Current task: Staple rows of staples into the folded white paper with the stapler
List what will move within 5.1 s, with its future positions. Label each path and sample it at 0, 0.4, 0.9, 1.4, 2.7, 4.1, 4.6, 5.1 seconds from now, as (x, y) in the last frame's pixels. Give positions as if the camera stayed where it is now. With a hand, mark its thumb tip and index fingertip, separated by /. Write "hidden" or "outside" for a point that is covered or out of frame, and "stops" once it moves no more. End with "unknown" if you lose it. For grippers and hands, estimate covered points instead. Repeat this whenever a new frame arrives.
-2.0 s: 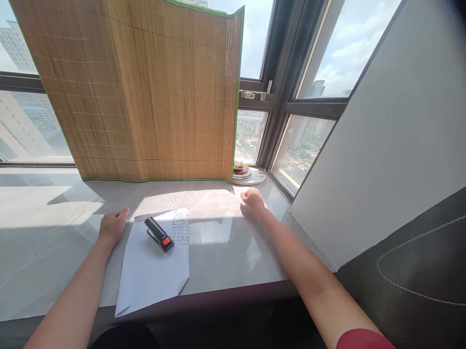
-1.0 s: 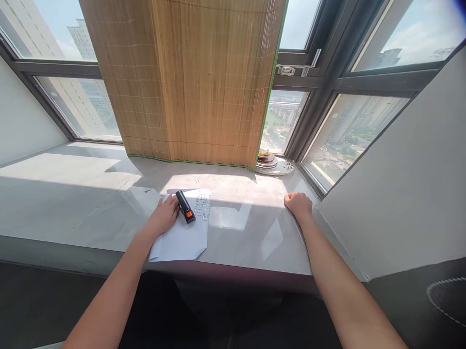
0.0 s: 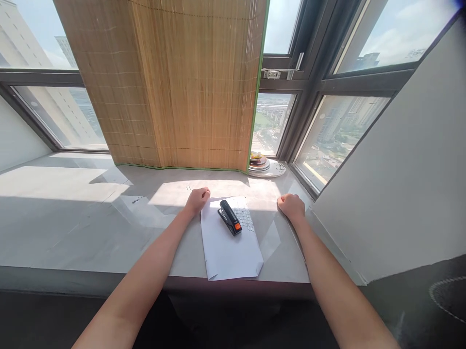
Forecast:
black and orange stapler: (230, 217) (231, 216) (222, 222) (237, 202) (236, 204) (235, 202) (235, 203) (236, 207)
left hand: (208, 191)/(211, 198) (219, 200)/(222, 199) (220, 199)/(223, 197) (219, 198)/(223, 198) (215, 195)/(221, 197) (218, 185)/(222, 197) (219, 187)/(219, 197) (209, 178)/(211, 180)
right hand: (281, 199)/(281, 206) (229, 216)/(237, 211) (228, 230)/(223, 218) (242, 205)/(240, 197) (246, 204)/(242, 198) (240, 210)/(230, 210) (236, 215)/(229, 214) (238, 206)/(239, 202)

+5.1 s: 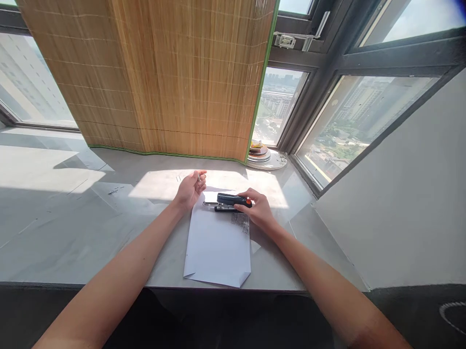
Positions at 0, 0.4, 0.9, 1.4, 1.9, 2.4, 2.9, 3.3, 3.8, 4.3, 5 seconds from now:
small strips of staples: (199, 178) (214, 181) (236, 181) (256, 181) (272, 188) (269, 182) stops
left hand: (202, 170)/(205, 172) (215, 181)/(221, 171) (231, 204)/(232, 196) (202, 173)/(201, 175) (179, 183)/(182, 181) (182, 183)/(184, 179) (194, 175)/(198, 177) (216, 186)/(221, 183) (223, 200)/(224, 199) (222, 202)/(223, 201) (229, 202)/(227, 195)
right hand: (235, 204)/(236, 198) (234, 202)/(235, 190) (230, 212)/(225, 206) (260, 184)/(257, 180) (277, 190)/(272, 187) (280, 188)/(272, 180) (231, 211)/(227, 190) (239, 200)/(235, 189) (239, 202)/(234, 191) stops

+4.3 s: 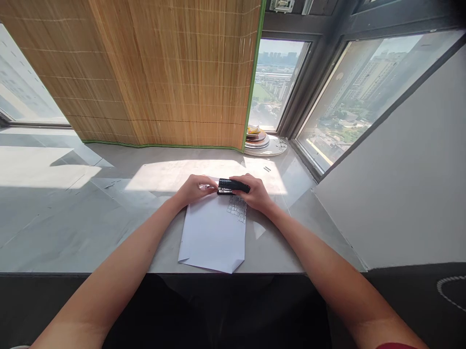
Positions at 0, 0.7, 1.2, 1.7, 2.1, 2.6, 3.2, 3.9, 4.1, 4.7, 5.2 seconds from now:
black and orange stapler: (234, 186) (235, 189) (261, 179) (265, 196) (259, 198) (255, 199) (253, 199) (250, 199) (251, 199) (260, 196) (252, 186)
folded white paper: (214, 229) (214, 229) (214, 229) (213, 219) (212, 218) (217, 219) stops
left hand: (217, 190)/(219, 190) (224, 191)/(222, 184) (224, 201)/(228, 192) (232, 215)/(240, 198) (230, 220)/(242, 212) (233, 227)/(247, 214) (235, 227)/(248, 214) (236, 227)/(249, 214) (236, 227)/(249, 214) (235, 227)/(249, 212) (200, 165)/(195, 184)
right hand: (233, 190)/(229, 180) (233, 192)/(231, 180) (258, 181)/(258, 170) (261, 201)/(256, 190) (256, 201)/(248, 188) (252, 201)/(242, 191) (251, 199)/(238, 192) (249, 200)/(235, 193) (249, 201)/(234, 193) (260, 194)/(246, 190) (246, 190)/(247, 180)

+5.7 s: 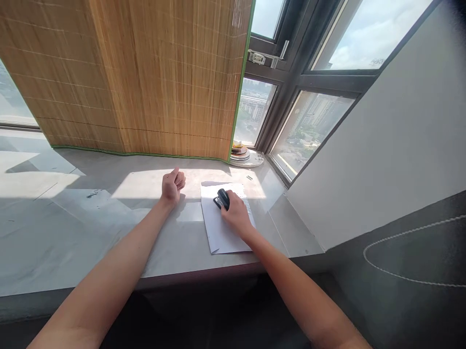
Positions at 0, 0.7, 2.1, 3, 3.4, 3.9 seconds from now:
black and orange stapler: (223, 201) (257, 207) (257, 207) (215, 208) (170, 206) (169, 207)
folded white paper: (228, 219) (259, 219) (259, 219) (217, 222) (170, 222) (170, 222)
left hand: (182, 168)/(173, 185) (183, 168)/(174, 184) (174, 171)/(166, 188) (118, 165)/(128, 184) (89, 169)/(107, 187) (89, 169)/(109, 188)
right hand: (227, 207)/(224, 199) (269, 177)/(271, 189) (265, 189)/(264, 195) (204, 184)/(203, 176) (165, 183)/(169, 170) (258, 183)/(257, 189)

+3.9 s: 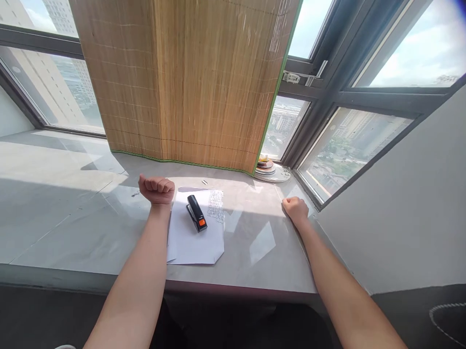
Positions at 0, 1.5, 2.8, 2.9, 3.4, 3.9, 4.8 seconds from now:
black and orange stapler: (197, 213) (197, 213) (197, 213) (197, 213) (220, 215) (234, 213) (234, 213)
folded white paper: (196, 229) (196, 229) (196, 229) (199, 226) (222, 232) (236, 227) (236, 226)
left hand: (139, 172)/(151, 189) (142, 171)/(154, 188) (187, 181)/(185, 186) (190, 184)/(189, 189) (214, 185)/(216, 188) (225, 185)/(226, 189) (223, 193)/(222, 198)
right hand: (284, 198)/(282, 204) (285, 199)/(284, 202) (284, 198)/(283, 203) (284, 198)/(283, 203) (284, 198)/(283, 202) (283, 198)/(283, 202) (250, 195)/(259, 208)

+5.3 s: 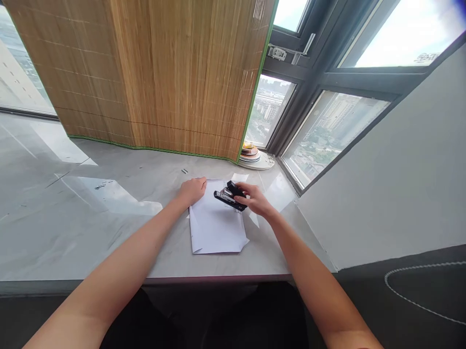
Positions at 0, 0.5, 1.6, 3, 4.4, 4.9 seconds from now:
black and orange stapler: (232, 196) (256, 206) (247, 204) (243, 206) (253, 199) (218, 193)
left hand: (204, 183)/(204, 189) (222, 196)/(221, 193) (238, 218)/(236, 203) (238, 215)/(233, 203) (235, 215)/(232, 200) (196, 170)/(198, 181)
right hand: (234, 197)/(230, 190) (257, 207)/(249, 199) (242, 205)/(233, 194) (240, 207)/(228, 200) (250, 203)/(245, 189) (217, 198)/(224, 198)

